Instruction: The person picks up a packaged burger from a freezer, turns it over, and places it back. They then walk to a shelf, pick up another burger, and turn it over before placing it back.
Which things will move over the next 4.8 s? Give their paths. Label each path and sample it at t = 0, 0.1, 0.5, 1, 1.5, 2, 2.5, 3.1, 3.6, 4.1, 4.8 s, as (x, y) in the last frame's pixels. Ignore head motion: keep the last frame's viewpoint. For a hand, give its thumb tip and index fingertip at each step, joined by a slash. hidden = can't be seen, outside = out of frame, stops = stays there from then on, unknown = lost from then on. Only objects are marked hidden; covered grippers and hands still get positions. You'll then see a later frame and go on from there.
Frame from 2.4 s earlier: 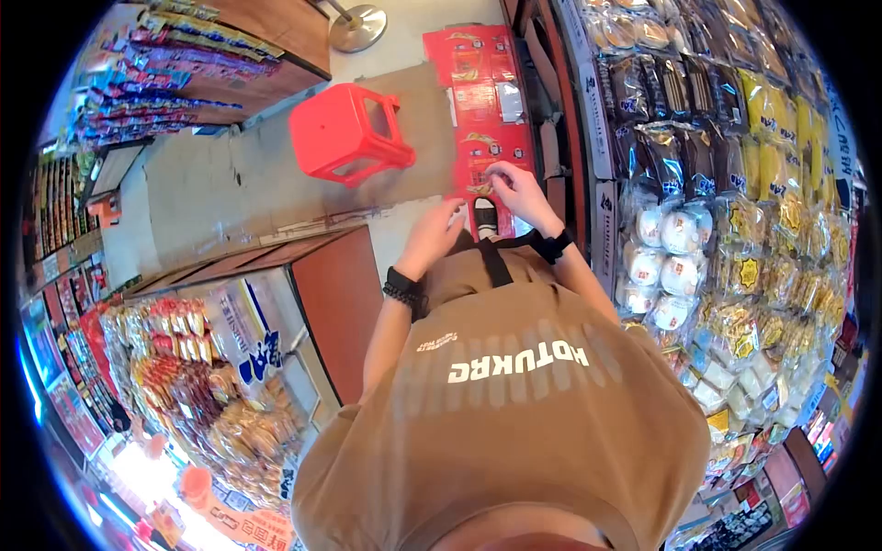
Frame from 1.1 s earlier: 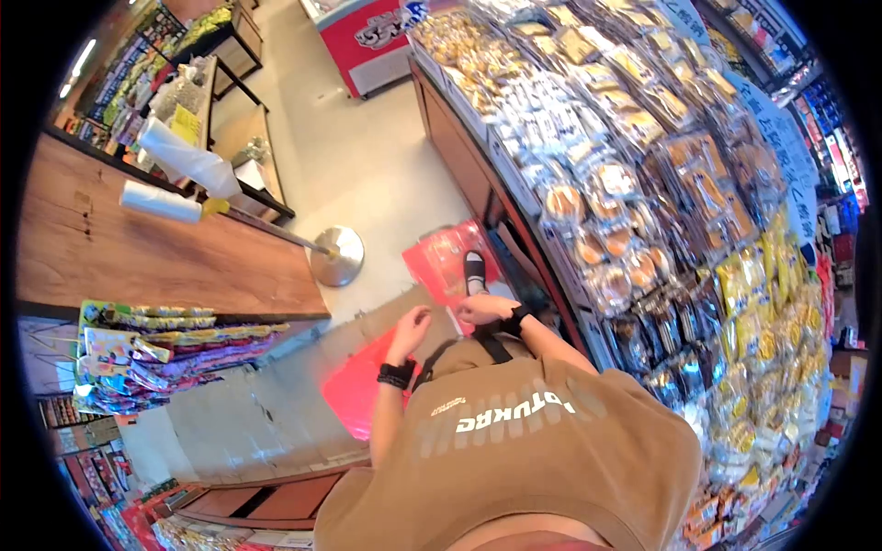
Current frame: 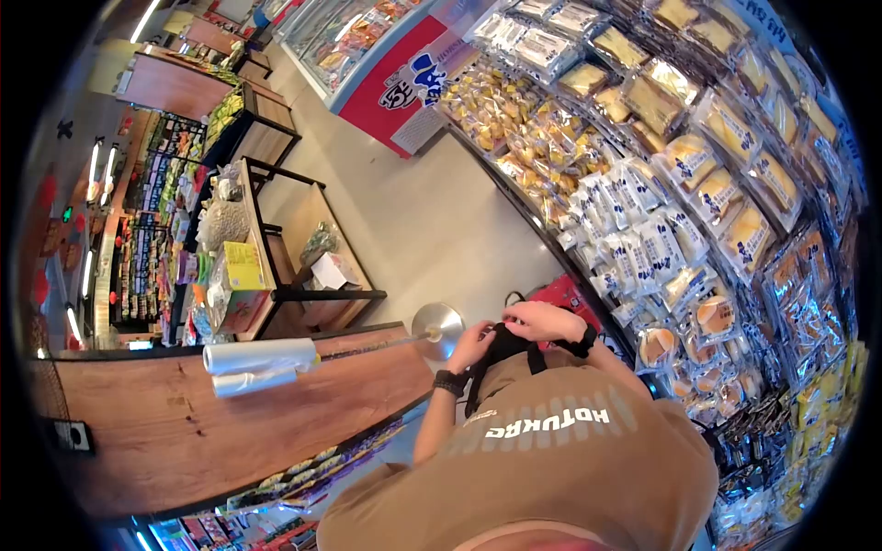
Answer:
orange packaged chicken burger: (361, 30) (361, 30) (361, 30) (361, 30) (361, 30) (361, 30) (361, 30) (361, 30) (361, 30) (353, 36) (332, 42)
left hand: (494, 330)/(495, 320) (481, 318)/(481, 309) (401, 263)/(401, 258) (381, 262)/(386, 258) (362, 229)/(364, 226) (340, 153)/(344, 153) (357, 123)/(361, 122) (329, 105)/(331, 104) (346, 84)/(349, 83) (359, 60)/(361, 60) (330, 59)/(331, 64)
right hand: (511, 323)/(509, 317) (506, 311)/(507, 306) (444, 254)/(449, 247) (366, 239)/(369, 236) (354, 186)/(357, 186) (350, 117)/(354, 120) (364, 90)/(367, 91) (345, 52)/(349, 50) (332, 44)/(331, 40) (344, 45)/(340, 42) (335, 35)/(340, 36)

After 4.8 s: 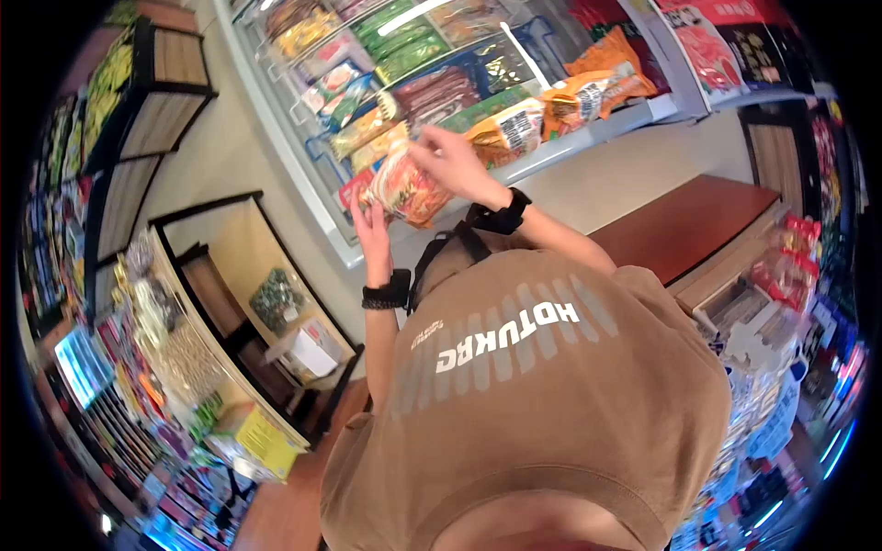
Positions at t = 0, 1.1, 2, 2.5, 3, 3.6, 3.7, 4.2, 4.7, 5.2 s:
orange packaged chicken burger: (407, 189) (358, 308) (337, 395) (335, 412) (343, 416) (395, 450) (407, 459) (450, 475) (465, 486) (481, 497)
left hand: (373, 196)/(363, 184) (325, 329)/(340, 319) (340, 420)/(343, 408) (344, 440)/(346, 431) (356, 443)/(358, 435) (416, 468)/(413, 461) (428, 476)/(425, 470) (477, 483)/(472, 477) (492, 487)/(486, 482) (509, 495)/(503, 491)
right hand: (410, 148)/(423, 152) (353, 266)/(358, 258) (303, 367)/(309, 364) (308, 389)/(312, 385) (316, 397)/(319, 393) (365, 444)/(372, 437) (377, 454)/(385, 446) (422, 477)/(429, 469) (443, 490)/(448, 485) (466, 504)/(470, 498)

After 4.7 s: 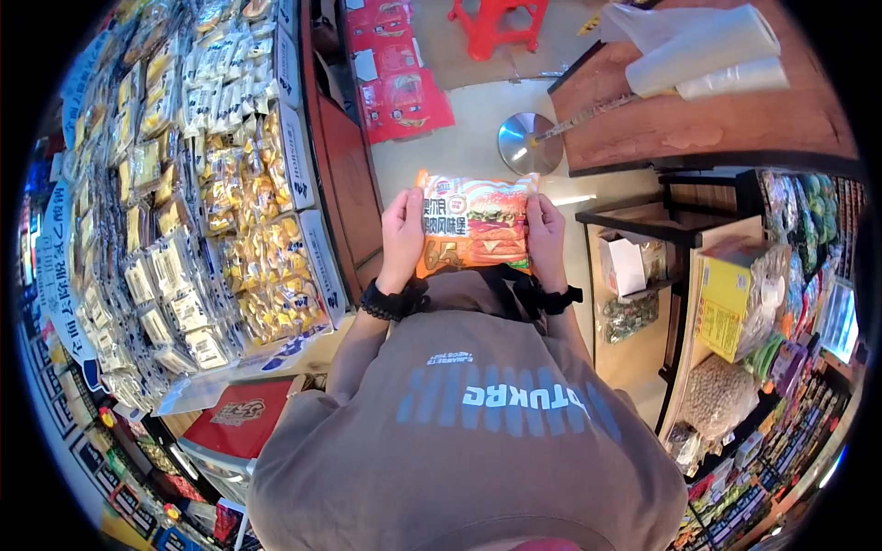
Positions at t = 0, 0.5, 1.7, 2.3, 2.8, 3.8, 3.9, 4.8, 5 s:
orange packaged chicken burger: (475, 223) (453, 137) (342, 40) (347, 24) outside outside outside outside outside
left hand: (418, 187)/(429, 203) (389, 118)/(400, 136) (295, 41)/(302, 51) (299, 16)/(306, 24) outside outside outside outside outside
right hand: (533, 194)/(517, 203) (501, 96)/(487, 109) (377, 6)/(378, 23) (383, 0)/(381, 11) outside outside outside outside outside

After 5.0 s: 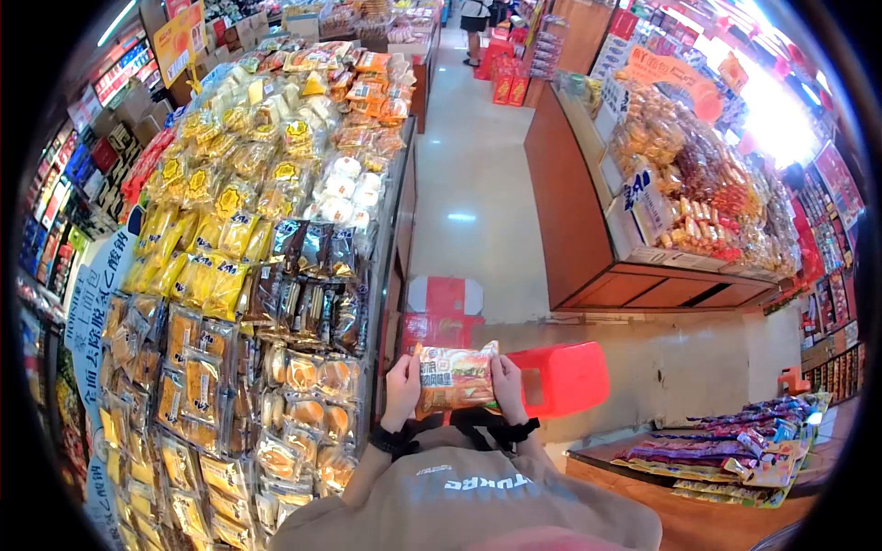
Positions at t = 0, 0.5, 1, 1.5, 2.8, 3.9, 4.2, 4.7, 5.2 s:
orange packaged chicken burger: (456, 379) (469, 317) (481, 289) (475, 269) (432, 184) (468, 137) (466, 133) (427, 99) (375, 85)
left hand: (415, 355)/(416, 365) (435, 294)/(435, 306) (454, 266)/(454, 274) (444, 246)/(446, 253) (400, 168)/(401, 174) (446, 118)/(446, 124) (447, 117)/(445, 121) (407, 93)/(407, 95) (364, 89)/(362, 91)
right hand: (492, 353)/(486, 365) (504, 292)/(495, 300) (513, 269)/(506, 275) (504, 251)/(500, 257) (455, 164)/(453, 170) (486, 126)/(482, 130) (484, 123)/(481, 127) (442, 86)/(439, 89) (391, 69)/(387, 67)

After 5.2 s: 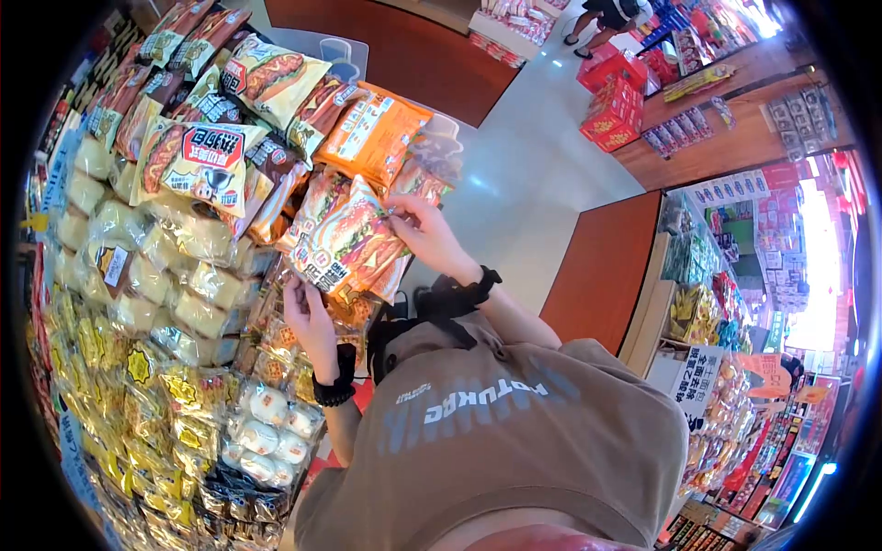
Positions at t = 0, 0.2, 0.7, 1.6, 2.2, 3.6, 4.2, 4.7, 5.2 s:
orange packaged chicken burger: (345, 242) (331, 230) (325, 207) (315, 209) (314, 217) stops
left hand: (307, 280)/(306, 272) (300, 276)/(296, 267) (296, 245)/(291, 239) (295, 246)/(291, 246) (299, 246)/(296, 246) (402, 336)/(394, 331) (416, 389)/(406, 386) (421, 465)/(413, 465) (441, 492)/(433, 491)
right hand: (394, 216)/(387, 202) (376, 195)/(368, 181) (364, 164)/(359, 153) (354, 203)/(338, 172) (377, 219)/(366, 208) (411, 319)/(409, 318) (416, 381)/(410, 379) (422, 449)/(414, 448) (446, 492)/(443, 490)

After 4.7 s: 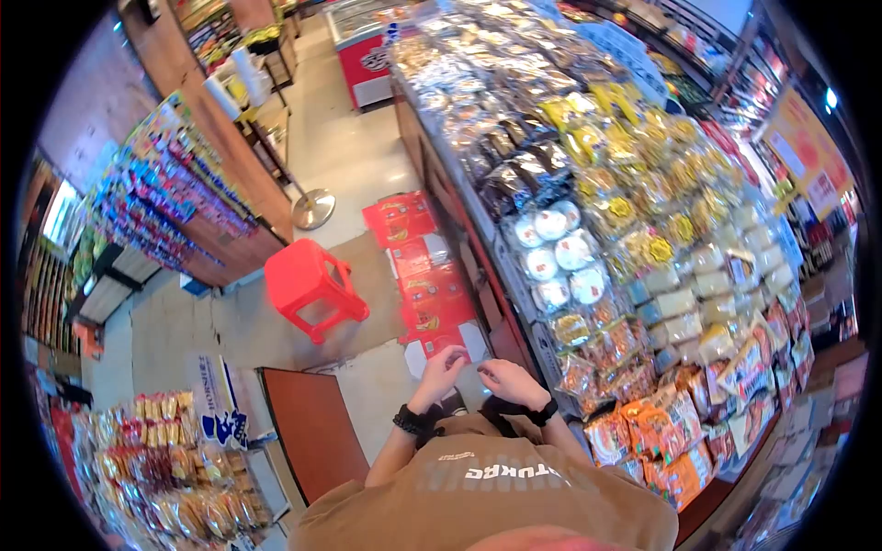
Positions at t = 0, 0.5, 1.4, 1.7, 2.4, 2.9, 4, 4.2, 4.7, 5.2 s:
left hand: (462, 356)/(464, 347) (409, 338)/(411, 331) (394, 223)/(396, 220) (392, 198)/(394, 197) (347, 147)/(349, 146) (351, 129)/(353, 128) (352, 71)/(353, 72) (345, 62)/(347, 62) (333, 65)/(335, 66) (337, 58)/(338, 59)
right hand: (483, 373)/(482, 365) (415, 347)/(414, 344) (396, 213)/(389, 210) (395, 191)/(388, 192) (364, 135)/(365, 138) (353, 123)/(355, 129) (360, 75)/(360, 79) (356, 66)/(357, 69) (339, 64)/(340, 69) (341, 52)/(340, 54)

